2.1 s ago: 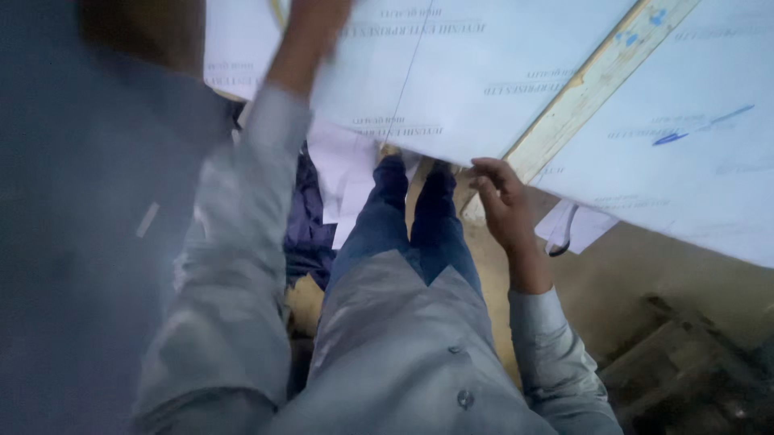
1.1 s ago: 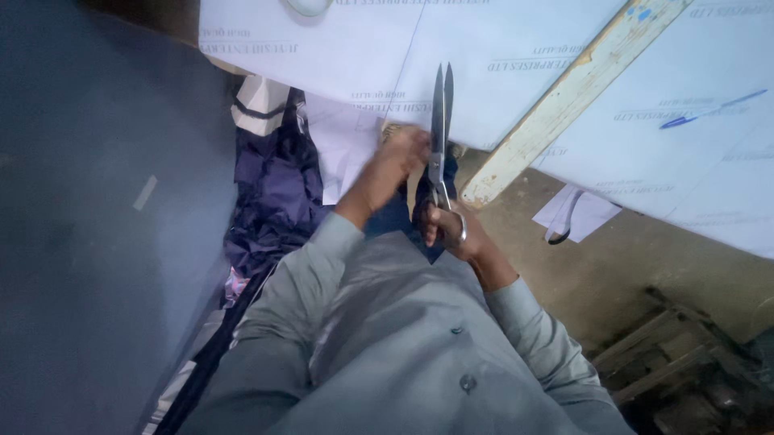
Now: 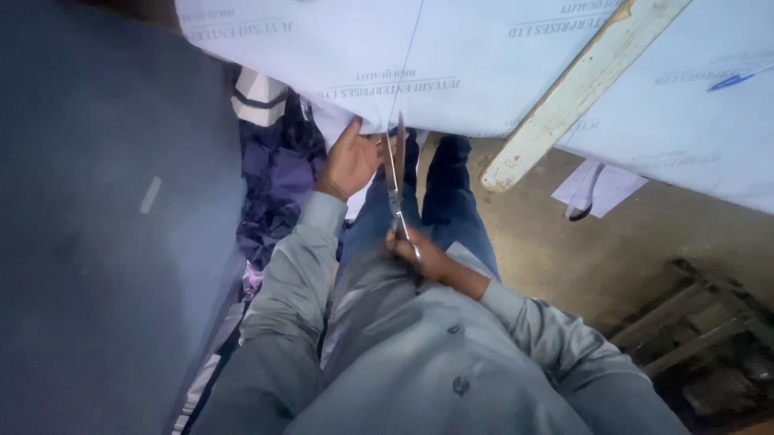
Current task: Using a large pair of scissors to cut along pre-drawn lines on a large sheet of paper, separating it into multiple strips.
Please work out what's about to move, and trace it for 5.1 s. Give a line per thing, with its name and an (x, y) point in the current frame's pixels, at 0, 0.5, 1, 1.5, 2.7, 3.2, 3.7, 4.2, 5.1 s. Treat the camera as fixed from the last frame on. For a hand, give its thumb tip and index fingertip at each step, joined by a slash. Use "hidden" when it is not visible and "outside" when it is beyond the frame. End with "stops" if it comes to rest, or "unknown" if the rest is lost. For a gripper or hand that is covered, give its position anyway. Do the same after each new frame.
large metal scissors: (395, 199) (380, 175) (379, 162) (378, 161) (398, 90) (414, 32) outside outside outside
large white printed paper sheet: (472, 66) (457, 63) (454, 66) (452, 68) (470, 51) (480, 42) (499, 38) (520, 23) outside
left hand: (357, 120)/(386, 121) (357, 121)/(387, 124) (356, 125)/(393, 134) (356, 126)/(390, 137) (361, 125)/(378, 133) (355, 123)/(385, 124) (356, 130)/(382, 125) (355, 131)/(375, 128) (368, 153)/(385, 157)
right hand: (387, 249)/(383, 243) (360, 220)/(363, 219) (357, 202)/(360, 208) (356, 198)/(360, 209) (366, 134)/(376, 145) (382, 76)/(396, 107) outside/(412, 39) outside outside

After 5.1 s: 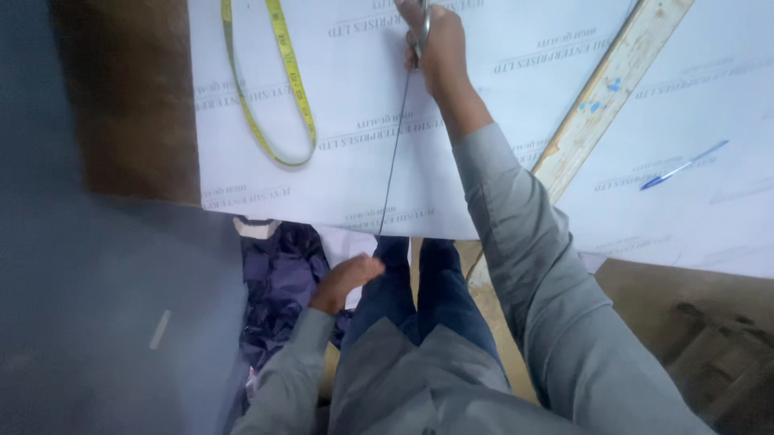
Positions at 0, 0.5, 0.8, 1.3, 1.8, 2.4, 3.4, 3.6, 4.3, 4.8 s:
large metal scissors: (422, 22) outside outside outside outside outside (484, 153) (521, 262) (612, 327) (599, 327)
long white wooden ruler: (593, 115) (593, 115) (593, 115) (593, 115) (593, 115) (593, 115) (593, 115) (593, 115) (485, 162) (431, 243)
left hand: (365, 271)/(380, 269) (345, 47)/(313, 10) (345, 58)/(316, 24) (346, 56)/(319, 22) (347, 55)/(318, 19) (345, 54)/(318, 17) (359, 64)/(330, 24) (411, 105)/(399, 71) (488, 237)/(480, 206) (475, 260)/(469, 255)
right hand: outside/(412, 32) outside/(409, 51) outside/(420, 17) outside outside outside (473, 209)/(478, 223) (511, 313)/(511, 309) (602, 368)/(600, 368) (595, 374)/(590, 373)

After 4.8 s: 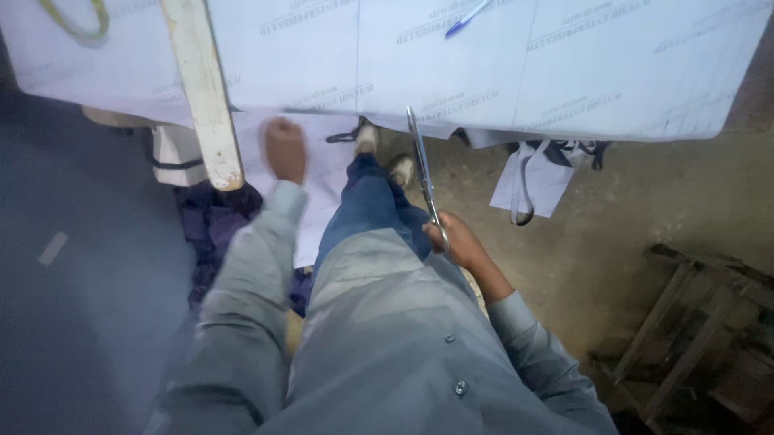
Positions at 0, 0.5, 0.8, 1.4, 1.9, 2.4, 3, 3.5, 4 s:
large metal scissors: (427, 184) (391, 193) (386, 202) (368, 194) (358, 165) (359, 158) (358, 119) (361, 78) (363, 30)
large white printed paper sheet: (375, 60) (370, 66) (368, 82) (362, 97) (371, 96) (375, 93) (381, 90) (391, 85) (396, 67)
left hand: (291, 124)/(287, 121) (335, 105)/(347, 107) (343, 123)/(350, 130) (338, 134)/(350, 135) (337, 133)/(346, 141) (338, 133)/(345, 140) (343, 130)/(357, 128) (343, 128)/(362, 127) (342, 121)/(343, 126)
right hand: (424, 230)/(429, 236) (396, 243)/(397, 243) (387, 245)/(386, 245) (360, 233)/(366, 233) (344, 197)/(352, 207) (346, 192)/(355, 207) (341, 160)/(354, 174) (344, 116)/(358, 135) (346, 65)/(358, 89)

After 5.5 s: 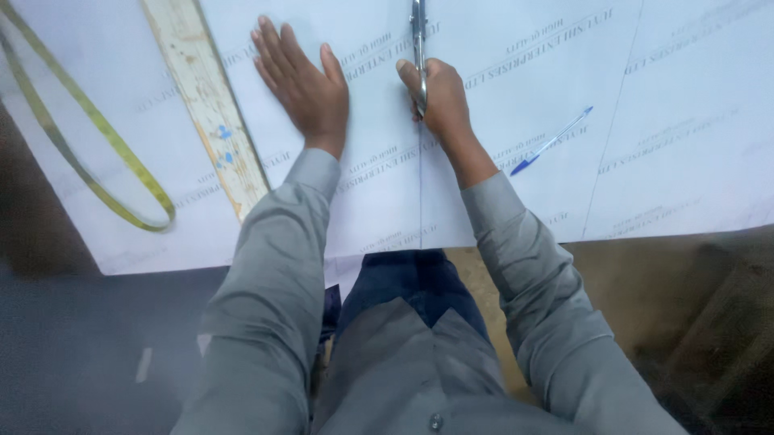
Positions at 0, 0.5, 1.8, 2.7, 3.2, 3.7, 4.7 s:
large metal scissors: (418, 30) outside outside (460, 107) (578, 294) (638, 320) (586, 317)
large white printed paper sheet: (393, 127) (393, 127) (393, 127) (393, 127) (393, 127) (393, 127) (530, 231)
left hand: (323, 49)/(286, 28) (323, 53)/(288, 30) (324, 55)/(287, 28) (334, 50)/(294, 26) (412, 166)/(387, 143) (561, 262)/(568, 259) (563, 263)/(569, 269)
right hand: (401, 67)/(422, 95) outside/(423, 15) outside (451, 163)/(465, 177) (570, 341)/(576, 349) (630, 367)/(630, 363) (596, 362)/(588, 358)

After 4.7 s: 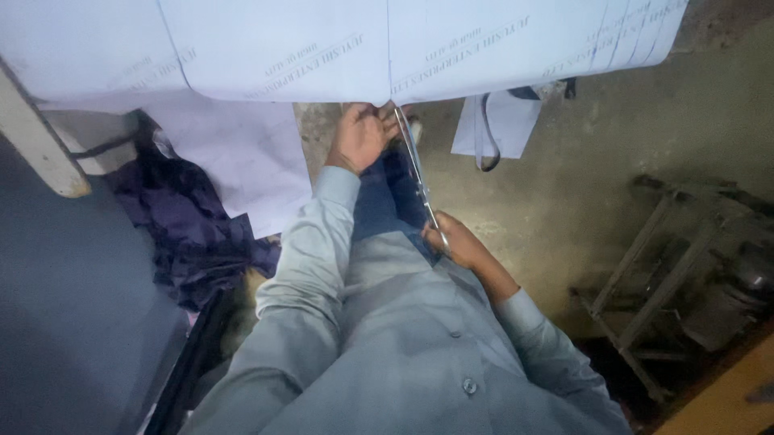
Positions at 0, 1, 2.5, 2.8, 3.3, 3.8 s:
large metal scissors: (421, 187) (395, 142) (390, 31) outside outside outside
large white printed paper sheet: (314, 51) (311, 45) (308, 18) (307, 8) outside outside
left hand: (372, 105)/(377, 111) (371, 112)/(377, 120) (377, 113)/(379, 113) (374, 114)/(378, 111) (374, 113)/(394, 108) (374, 114)/(383, 114)
right hand: (424, 235)/(426, 237) (385, 184)/(391, 193) (380, 82)/(393, 103) (374, 42)/(383, 61) outside outside

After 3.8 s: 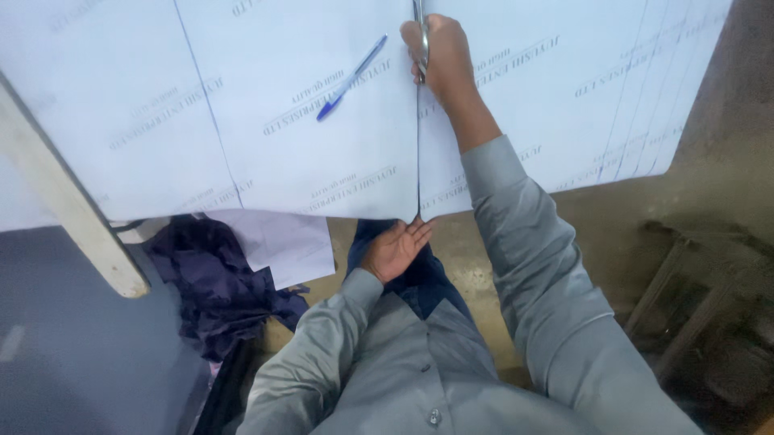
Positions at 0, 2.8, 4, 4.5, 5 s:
large metal scissors: (421, 30) hidden (645, 269) (605, 274) (590, 261)
large white printed paper sheet: (345, 121) (318, 31) (470, 136) (472, 141) (500, 152)
left hand: (405, 224)/(414, 226) (409, 222)/(424, 223) (582, 177)/(583, 172) (571, 166)/(580, 169) (594, 201)/(599, 213)

